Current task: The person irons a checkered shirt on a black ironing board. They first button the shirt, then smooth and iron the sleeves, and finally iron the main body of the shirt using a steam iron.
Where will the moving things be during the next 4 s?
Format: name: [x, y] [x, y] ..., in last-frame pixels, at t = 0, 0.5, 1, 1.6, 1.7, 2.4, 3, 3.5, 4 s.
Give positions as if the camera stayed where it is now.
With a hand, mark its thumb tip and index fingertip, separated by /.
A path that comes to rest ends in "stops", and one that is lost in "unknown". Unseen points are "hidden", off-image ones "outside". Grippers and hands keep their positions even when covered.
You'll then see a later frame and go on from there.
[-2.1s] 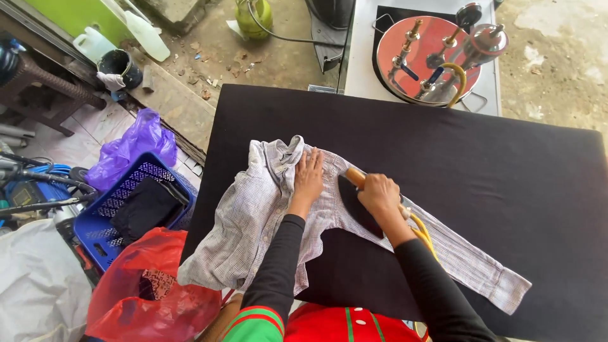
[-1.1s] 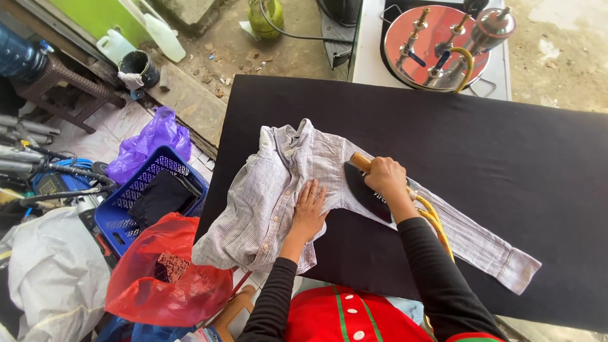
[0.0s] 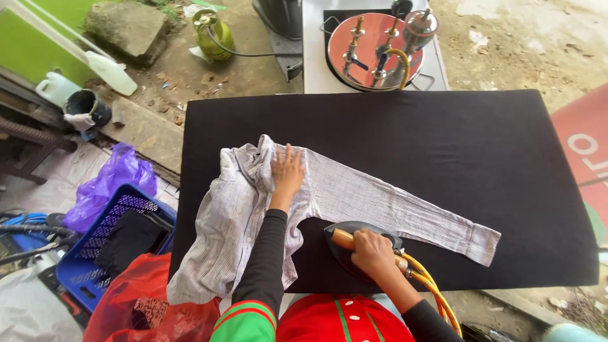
black steam iron with wooden handle: [361, 249] [425, 222] [368, 185] [369, 220] [360, 212] [343, 180] [437, 227] [353, 188] [435, 220]
left hand: [302, 167]/[300, 152] [301, 165]/[296, 149] [298, 165]/[294, 149] [291, 163]/[287, 147] stops
right hand: [357, 252]/[360, 245] [434, 216]/[431, 209] [367, 182]/[367, 178] [369, 221]/[370, 216] [360, 213]/[362, 207] [338, 176]/[338, 172] [442, 226]/[440, 219] [347, 184]/[347, 183] [445, 207]/[445, 204]

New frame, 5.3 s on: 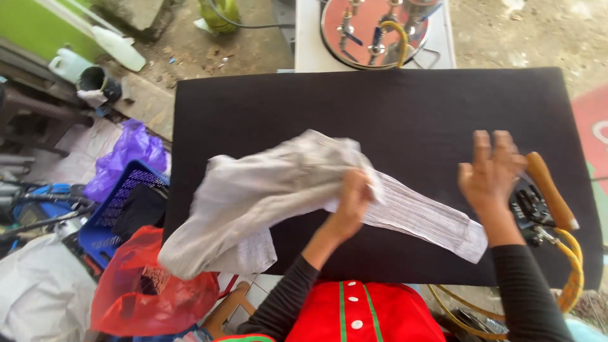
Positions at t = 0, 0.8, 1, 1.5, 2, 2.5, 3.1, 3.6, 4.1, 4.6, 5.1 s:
checkered shirt: [295, 190] [374, 182] [413, 168] [328, 146] [287, 147] [286, 138] [290, 137] [288, 134] [284, 141] stops
left hand: [364, 193]/[367, 193] [315, 249]/[319, 250] [359, 245]/[339, 199] [226, 136]/[218, 124] [256, 180]/[249, 184] [246, 153]/[259, 162] [230, 148]/[231, 153] [273, 141]/[286, 141] [257, 186]/[264, 188] [253, 173]/[257, 170] [260, 174]/[267, 171]
right hand: [464, 169]/[480, 132] [472, 146]/[472, 138] [468, 198]/[468, 180] [394, 189]/[395, 166] [356, 204]/[364, 174] [422, 154]/[418, 154] [379, 207]/[382, 199] [408, 175]/[412, 179] [450, 202]/[445, 207] [472, 205]/[476, 200] [472, 221]/[472, 215]

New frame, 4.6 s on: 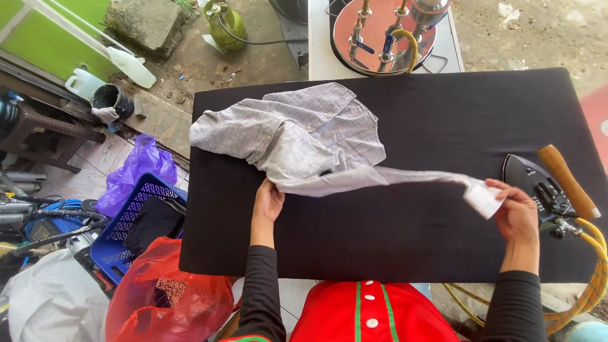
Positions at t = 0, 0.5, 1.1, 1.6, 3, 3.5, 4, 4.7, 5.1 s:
checkered shirt: [299, 144] [301, 148] [304, 148] [301, 149] [303, 146] [302, 147] [304, 146] [311, 144] [311, 145]
left hand: [273, 175]/[277, 172] [281, 175]/[286, 173] [299, 181]/[300, 179] [271, 198]/[273, 204] [292, 171]/[288, 170] [327, 201]/[325, 196] [329, 219]/[328, 218] [336, 167]/[331, 160] [345, 172]/[346, 171]
right hand: [492, 199]/[497, 194] [491, 218]/[490, 212] [506, 221]/[513, 220] [498, 218]/[497, 222] [481, 217]/[488, 221] [490, 204]/[495, 210] [486, 218]/[484, 227] [508, 208]/[510, 222] [504, 208]/[514, 222]

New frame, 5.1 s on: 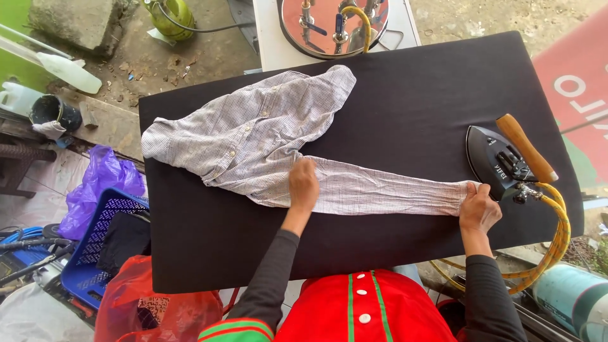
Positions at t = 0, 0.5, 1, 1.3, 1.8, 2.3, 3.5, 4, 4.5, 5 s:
left hand: [312, 167]/[313, 166] [338, 195]/[330, 169] [344, 200]/[330, 169] [296, 203]/[291, 197] [256, 204]/[258, 207] [254, 209]/[255, 213] [295, 187]/[297, 175] [313, 182]/[310, 166] [319, 183]/[309, 161] [318, 183]/[308, 159]
right hand: [471, 180]/[481, 193] [482, 186]/[487, 200] [434, 183]/[435, 177] [316, 185]/[310, 175] [307, 192]/[298, 176] [310, 184]/[294, 162] [300, 208]/[304, 171] [411, 195]/[421, 178] [423, 205]/[447, 182] [488, 187]/[492, 189]

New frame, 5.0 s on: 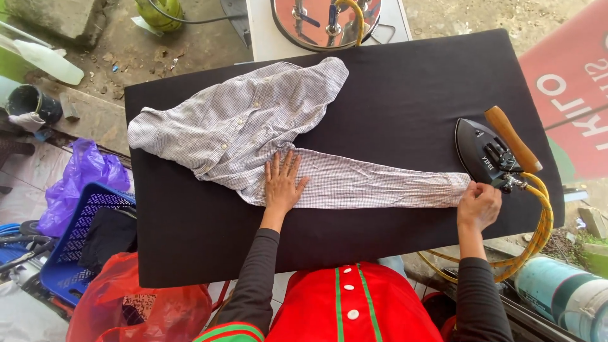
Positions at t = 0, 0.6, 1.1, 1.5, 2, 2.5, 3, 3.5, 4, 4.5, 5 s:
left hand: [309, 178]/[299, 154] [308, 176]/[296, 152] [309, 175]/[298, 150] [308, 176]/[302, 156] [394, 187]/[395, 183] [397, 189]/[393, 187] [398, 191]/[396, 189] [397, 190]/[396, 188] [396, 191]/[395, 188] [400, 195]/[398, 191] [401, 194]/[397, 192]
right hand: [473, 184]/[477, 185] [455, 173]/[472, 181] [487, 133]/[511, 116] [452, 190]/[459, 188] [408, 205]/[401, 199] [406, 191]/[407, 188] [400, 190]/[404, 189] [400, 191]/[404, 190] [399, 192]/[403, 193] [406, 195]/[408, 190] [401, 194]/[406, 194]

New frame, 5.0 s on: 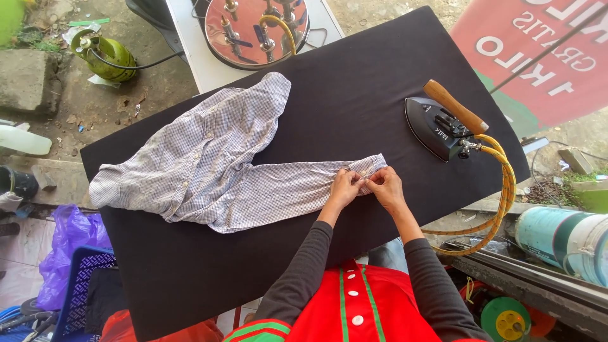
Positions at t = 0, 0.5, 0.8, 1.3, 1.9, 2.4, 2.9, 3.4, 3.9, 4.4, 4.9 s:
black steam iron with wooden handle: [440, 124] [440, 124] [440, 124] [440, 124] [440, 124] [440, 124] [440, 124] [448, 122] [329, 183] [283, 183] [282, 183]
left hand: [365, 182]/[363, 181] [363, 180]/[361, 179] [346, 181]/[354, 177] [320, 190]/[322, 178] [328, 193]/[316, 167] [330, 195]/[315, 166] [328, 191]/[313, 161] [325, 190]/[310, 161] [222, 227]/[204, 228] [223, 223]/[221, 231] [211, 228]/[215, 234]
right hand: [366, 182]/[370, 181] [365, 180]/[371, 179] [376, 179]/[382, 163] [415, 149]/[428, 150] [419, 143]/[428, 155] [329, 188]/[327, 173] [428, 113]/[445, 83] [462, 109]/[462, 114] [327, 178]/[328, 168] [271, 180]/[277, 174] [265, 181]/[270, 173]

